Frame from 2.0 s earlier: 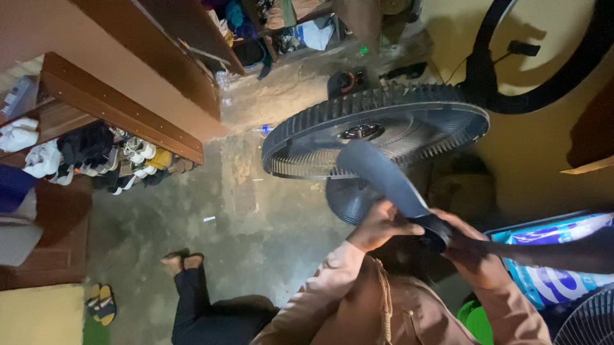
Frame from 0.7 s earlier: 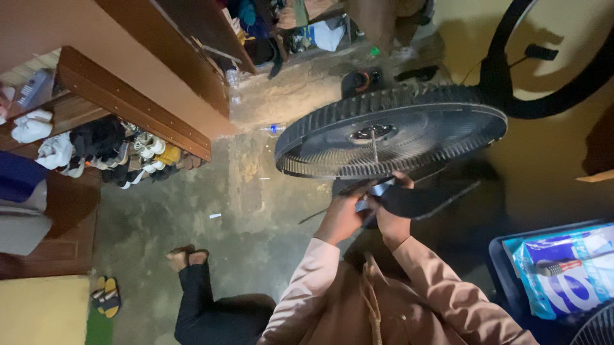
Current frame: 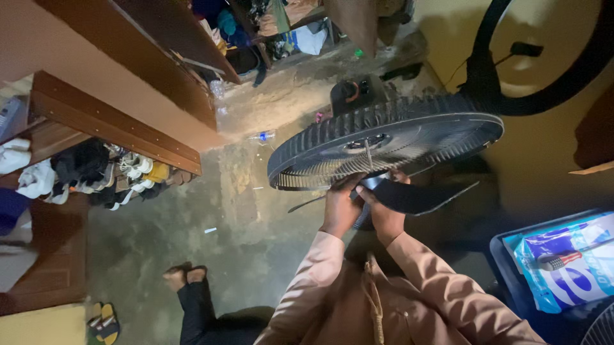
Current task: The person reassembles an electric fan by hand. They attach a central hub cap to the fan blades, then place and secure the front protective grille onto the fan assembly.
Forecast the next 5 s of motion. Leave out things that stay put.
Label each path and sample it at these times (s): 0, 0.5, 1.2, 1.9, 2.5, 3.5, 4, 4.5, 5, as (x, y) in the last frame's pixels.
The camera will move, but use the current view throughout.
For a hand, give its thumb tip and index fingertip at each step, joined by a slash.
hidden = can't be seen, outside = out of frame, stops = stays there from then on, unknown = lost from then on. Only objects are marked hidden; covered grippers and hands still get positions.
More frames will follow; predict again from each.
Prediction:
black fan blade: (375, 185) (376, 182) (376, 174) (373, 175) (370, 168) (374, 164) (373, 163) (359, 163) (359, 163)
left hand: (360, 190)/(364, 173) (348, 164)/(356, 160) (365, 151)/(372, 158) (363, 151)/(372, 156) (341, 158)/(347, 153) (346, 159)/(347, 159) (378, 187)/(372, 185) (390, 223)/(393, 215) (364, 188)/(371, 185)
right hand: (358, 190)/(389, 172) (359, 187)/(391, 170) (363, 188)/(383, 166) (361, 191)/(388, 168) (360, 184)/(385, 158) (361, 179)/(389, 152) (385, 197)/(397, 168) (374, 246)/(368, 235) (371, 243)/(369, 233)

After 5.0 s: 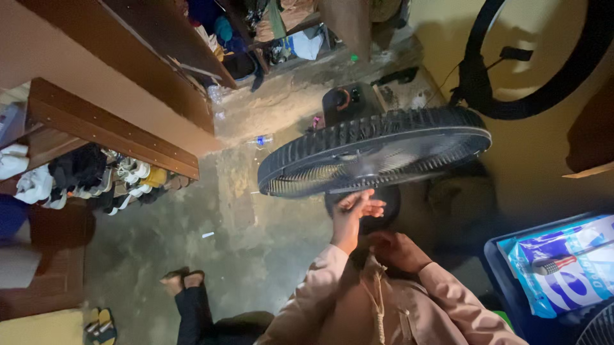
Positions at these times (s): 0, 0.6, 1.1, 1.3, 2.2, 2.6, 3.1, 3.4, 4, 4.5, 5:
left hand: (365, 195)/(372, 191) (358, 183)/(367, 181) (358, 183)/(366, 182) (357, 183)/(364, 183) (358, 185)/(365, 184) (358, 185)/(364, 184) (360, 186)/(367, 184) (366, 195)/(372, 193) (367, 209)/(373, 204) (471, 225)/(489, 225) (529, 269)/(544, 275)
right hand: (372, 249)/(371, 239) (379, 254)/(374, 241) (385, 259)/(378, 251) (384, 259)/(377, 251) (381, 217)/(383, 197) (386, 218)/(388, 196) (392, 225)/(390, 204) (395, 223)/(393, 205) (403, 227)/(399, 216) (517, 258)/(514, 250) (582, 327)/outside

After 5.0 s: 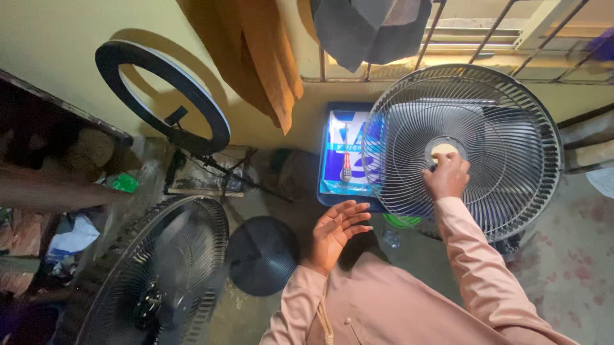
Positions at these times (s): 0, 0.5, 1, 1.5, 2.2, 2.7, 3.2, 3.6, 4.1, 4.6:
black fan blade: (187, 297) (187, 297) (187, 297) (187, 297) (187, 297) (194, 295) (195, 291) (192, 282) (187, 280) (181, 286)
small black hub cap: (435, 163) (431, 153) (244, 292) (212, 314) (201, 308) (192, 325) (204, 301) (201, 297) (192, 306) (173, 315)
left hand: (339, 215)/(352, 202) (307, 239)/(320, 223) (258, 274)/(274, 260) (236, 293)/(240, 281) (214, 296)/(215, 290) (215, 301)/(213, 298) (215, 284)/(211, 281) (209, 279)/(205, 276) (204, 275)/(204, 273) (193, 285)/(200, 277)
right hand: (423, 172)/(433, 157) (416, 152)/(422, 147) (270, 279)/(258, 265) (243, 294)/(224, 282) (238, 285)/(222, 264) (233, 293)/(213, 275) (232, 276)/(217, 257) (234, 273)/(218, 257) (225, 278)/(217, 264) (209, 285)/(208, 271)

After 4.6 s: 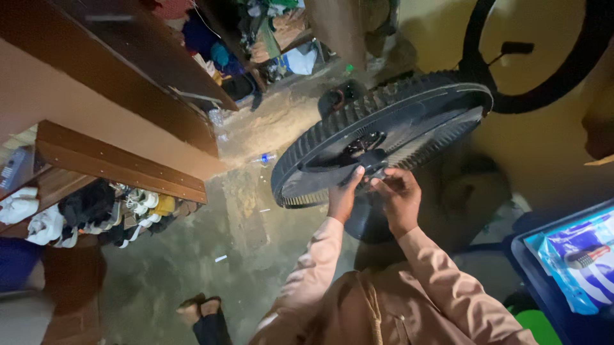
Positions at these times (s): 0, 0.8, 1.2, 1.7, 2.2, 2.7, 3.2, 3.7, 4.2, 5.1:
left hand: (361, 170)/(362, 170) (364, 172)/(366, 172) (365, 172)/(367, 175) (365, 172)/(367, 172) (364, 173)/(365, 173) (362, 175)/(364, 174) (362, 176)/(367, 175) (362, 174)/(369, 182) (359, 179)/(369, 186) (363, 179)/(374, 187)
right hand: (377, 182)/(387, 174) (378, 178)/(387, 173) (390, 170)/(390, 170) (379, 172)/(389, 170) (378, 176)/(390, 171) (384, 170)/(387, 172) (383, 175)/(390, 175) (385, 167)/(373, 183) (381, 174)/(372, 184) (384, 174)/(375, 187)

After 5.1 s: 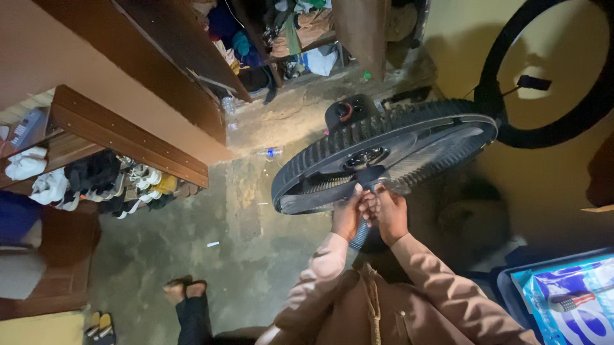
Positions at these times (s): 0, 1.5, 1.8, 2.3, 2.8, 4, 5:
black fan blade: (369, 176) (368, 177) (370, 177) (379, 184) (373, 188) stops
left hand: (359, 188)/(369, 197) (355, 188)/(368, 197) (353, 192)/(360, 193) (347, 205)/(351, 203) (406, 262)/(411, 248) (381, 242)/(386, 235) (385, 257)/(391, 235)
right hand: (380, 186)/(369, 198) (374, 188)/(368, 197) (399, 203)/(399, 190) (415, 214)/(412, 188) (391, 265)/(391, 264) (390, 257)/(383, 252) (386, 255)/(377, 251)

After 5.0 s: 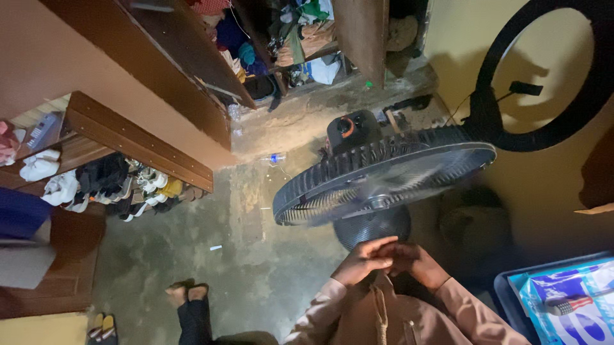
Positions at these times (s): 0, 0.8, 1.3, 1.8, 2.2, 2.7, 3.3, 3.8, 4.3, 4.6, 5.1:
left hand: (390, 261)/(396, 240) (393, 254)/(400, 241) (395, 250)/(401, 235) (391, 245)/(404, 236) (389, 250)/(402, 243) (392, 251)/(402, 242) (385, 260)/(392, 243) (383, 260)/(390, 242) (388, 256)/(395, 239) stops
right hand: (391, 260)/(382, 256) (396, 261)/(380, 252) (413, 243)/(395, 243) (421, 236)/(397, 247) (424, 237)/(401, 252) (418, 240)/(404, 254) (403, 243)/(393, 253) (399, 246)/(390, 254) (404, 243)/(396, 251) (404, 244)/(396, 251) (400, 249)/(392, 253)

